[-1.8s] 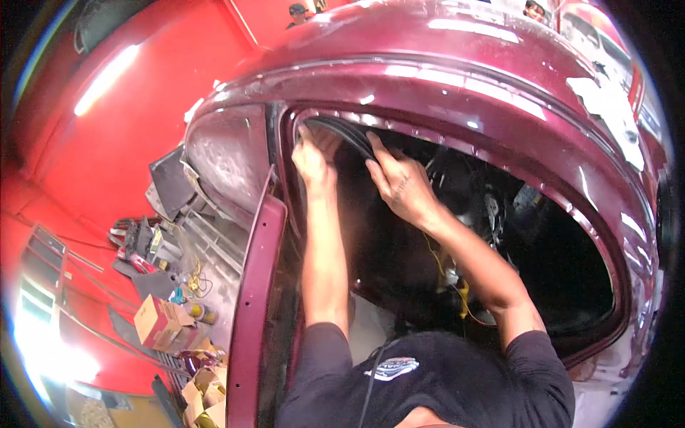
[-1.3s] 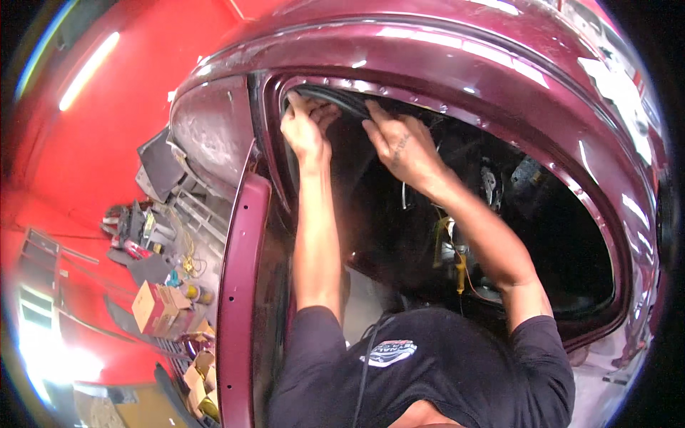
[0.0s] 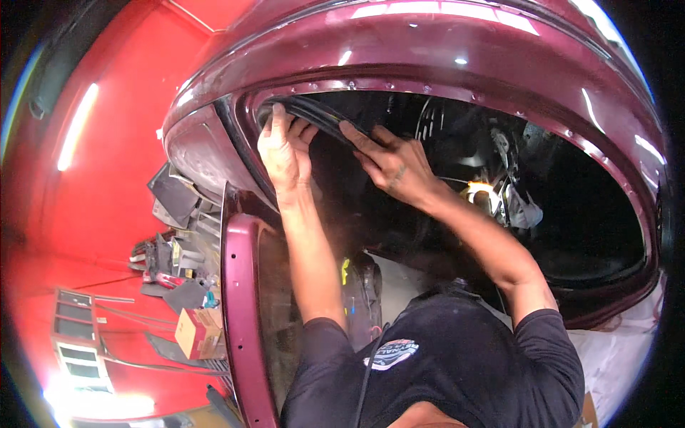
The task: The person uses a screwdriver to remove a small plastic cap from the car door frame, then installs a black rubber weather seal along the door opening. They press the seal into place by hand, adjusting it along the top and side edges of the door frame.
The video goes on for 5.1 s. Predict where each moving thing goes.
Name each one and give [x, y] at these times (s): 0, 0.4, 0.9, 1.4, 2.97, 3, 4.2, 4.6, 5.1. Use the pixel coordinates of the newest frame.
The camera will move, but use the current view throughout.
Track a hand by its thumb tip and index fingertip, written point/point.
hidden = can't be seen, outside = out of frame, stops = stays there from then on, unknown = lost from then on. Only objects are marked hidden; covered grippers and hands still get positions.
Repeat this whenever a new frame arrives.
black rubber weather seal: [326, 119] [324, 121] [331, 110] [346, 109] [399, 124] [405, 126] [506, 152] [548, 143] [575, 153]
left hand: [273, 110]/[286, 103] [284, 116]/[286, 112] [282, 108]/[298, 99] [279, 99]/[293, 94] [341, 89]/[361, 85] [341, 88]/[360, 84] [413, 90]/[426, 102] [493, 103]/[495, 122] [491, 97]/[498, 106]
right hand: [363, 156]/[345, 124] [364, 161]/[347, 129] [369, 139]/[353, 105] [385, 141]/[381, 111] [427, 165]/[425, 123] [433, 173]/[432, 131] [532, 216]/[538, 180] [562, 186]/[570, 155] [585, 209]/[592, 182]

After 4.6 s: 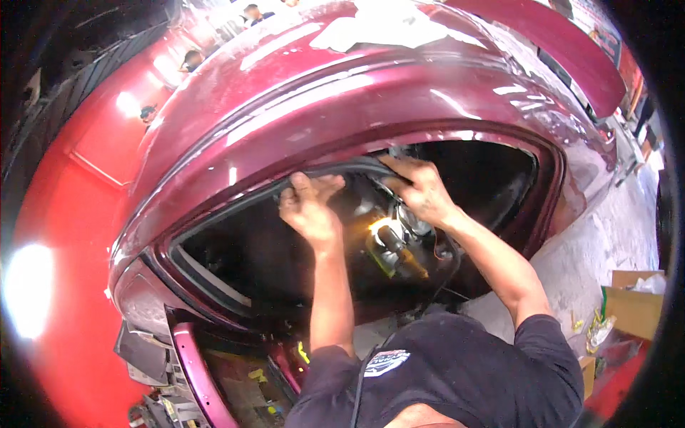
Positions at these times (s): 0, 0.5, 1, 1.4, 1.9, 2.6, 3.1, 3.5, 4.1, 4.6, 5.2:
black rubber weather seal: [353, 167] [377, 156] [411, 173] [436, 149] [456, 170] [479, 172] [470, 165] [466, 166] [470, 165] [476, 170] [474, 175]
thin orange wire: hidden [434, 245] [434, 245] [434, 245] [434, 245] [434, 245] [434, 245] [423, 173] [414, 194] [424, 201] hidden
left hand: [294, 175]/[308, 183] [283, 175]/[301, 173] [329, 160]/[347, 165] [396, 144]/[401, 150] [392, 138]/[401, 132] [450, 136]/[448, 134] [445, 139]/[446, 130] [446, 143]/[446, 136] [442, 146]/[445, 137] [442, 145]/[447, 135] [441, 146]/[441, 134]
right hand: [387, 184]/[380, 158] [421, 182]/[415, 158] [445, 203]/[435, 178] [458, 172]/[453, 150] [481, 210]/[470, 184] [491, 218]/[497, 203] [486, 171]/[479, 155] [485, 175]/[471, 168] [490, 203]/[486, 182] [492, 196]/[483, 189] [494, 210]/[483, 202]

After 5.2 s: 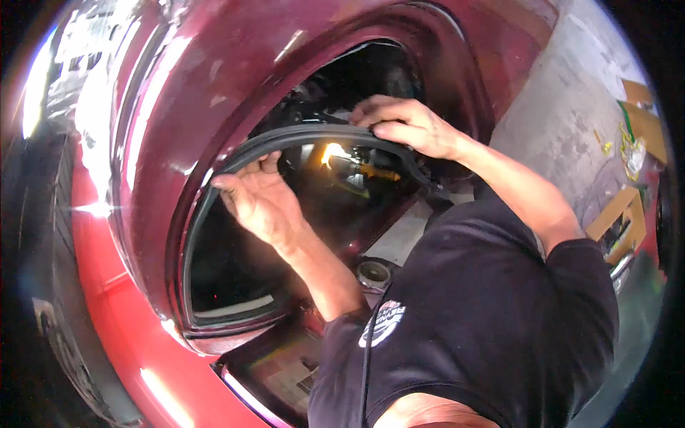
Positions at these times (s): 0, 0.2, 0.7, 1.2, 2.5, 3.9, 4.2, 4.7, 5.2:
black rubber weather seal: [305, 134] [296, 121] [282, 94] [287, 85] [379, 53] [450, 123] [444, 121] [436, 112] [433, 107]
left hand: [216, 188]/[224, 144] [211, 178]/[232, 137] [227, 159]/[259, 140] [232, 163]/[255, 143] [319, 61]/[345, 59] [453, 151]/[447, 132] [451, 150]/[436, 134] [441, 142]/[429, 130] [436, 141]/[427, 132]
right hand: [379, 135]/[363, 129] [379, 122]/[369, 106] [387, 60]/[377, 46] [380, 59]/[372, 45] [406, 102]/[412, 85] [452, 102]/[454, 94] [461, 99]/[434, 90] [460, 79]/[425, 85] [455, 67]/[424, 68]

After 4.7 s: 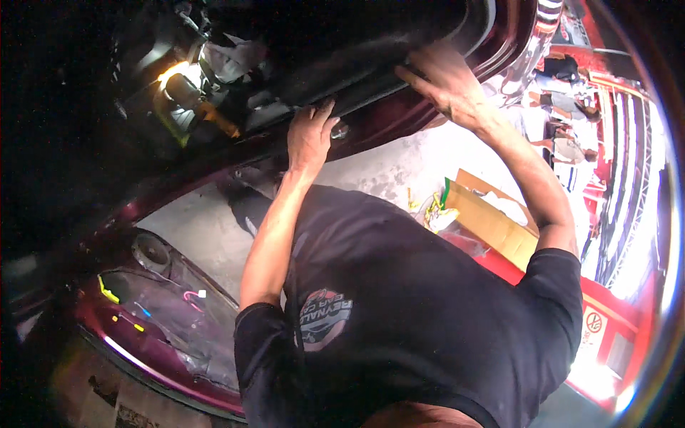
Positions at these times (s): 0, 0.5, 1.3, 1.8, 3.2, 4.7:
black rubber weather seal: [369, 90] [373, 84] [373, 82] [378, 80] [295, 128] [292, 168]
yellow-handled work light: [200, 106] [200, 106] [200, 106] [200, 106] [200, 106] [170, 179]
left hand: [335, 118]/[330, 102] [332, 115]/[325, 102] [323, 110]/[321, 95] [335, 109]/[334, 92] [302, 140]/[285, 124] [193, 181]/[186, 181]
right hand: [429, 85]/[403, 65] [440, 76]/[417, 55] [438, 73]/[417, 54] [434, 97]/[419, 79] [322, 131]/[292, 123] [268, 206]/[240, 196]

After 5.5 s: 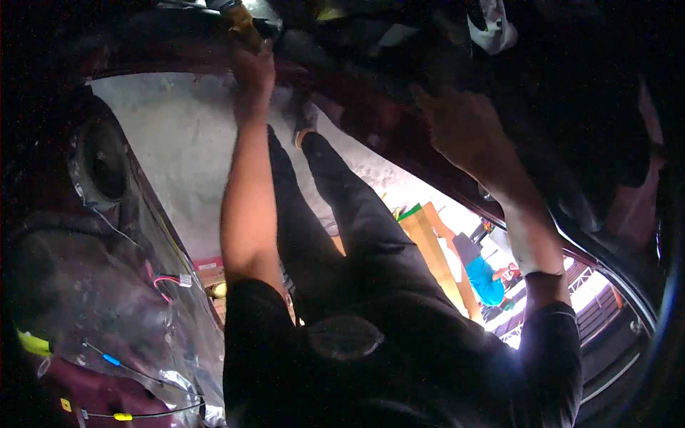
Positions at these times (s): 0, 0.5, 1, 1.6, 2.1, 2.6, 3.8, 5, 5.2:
black rubber weather seal: [412, 91] [404, 88] [396, 83] [374, 71] [364, 72] [362, 64] [369, 71] [361, 64] [356, 65]
yellow-handled work light: [242, 26] [243, 46] stops
left hand: [268, 41]/[244, 38] [320, 59]/[326, 58] [325, 62]/[333, 47] [324, 72]/[344, 64] [304, 55]/[327, 57] [312, 67]/[343, 61] [312, 69]/[340, 68] [323, 65]/[324, 64] [322, 65]/[323, 62]
right hand: [439, 119]/[418, 87] [438, 117]/[423, 84] [411, 114]/[402, 97] [383, 97]/[364, 73] [375, 96]/[372, 89] [355, 92]/[352, 78] [380, 94]/[369, 73] [381, 81]/[378, 72] [379, 79]/[369, 72]

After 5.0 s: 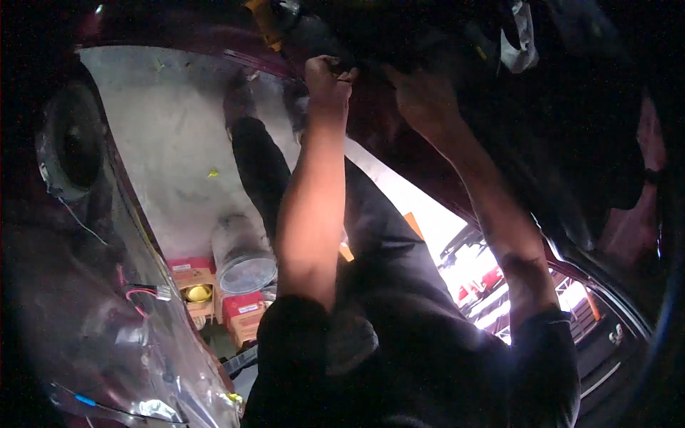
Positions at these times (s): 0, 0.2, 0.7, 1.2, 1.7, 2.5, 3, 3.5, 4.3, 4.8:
black rubber weather seal: [375, 64] [370, 64] [372, 66] [369, 67] [366, 66] [369, 68] [364, 67] [371, 70] [502, 169] [540, 197]
left hand: [332, 61]/[332, 60] [333, 61]/[334, 57] [323, 44]/[338, 47] [323, 47]/[338, 47] [326, 48]/[340, 55] [325, 54]/[340, 58] [327, 54]/[335, 62] [344, 67]/[335, 64] [445, 120]/[430, 104] [478, 159]/[486, 138]
right hand: [396, 85]/[394, 75] [394, 83]/[383, 74] [394, 84]/[388, 81] [388, 81]/[386, 83] [382, 77]/[380, 74] [387, 79]/[374, 64] [380, 78]/[381, 71] [376, 84]/[373, 75] [519, 217]/[529, 200] [587, 243]/[575, 229]

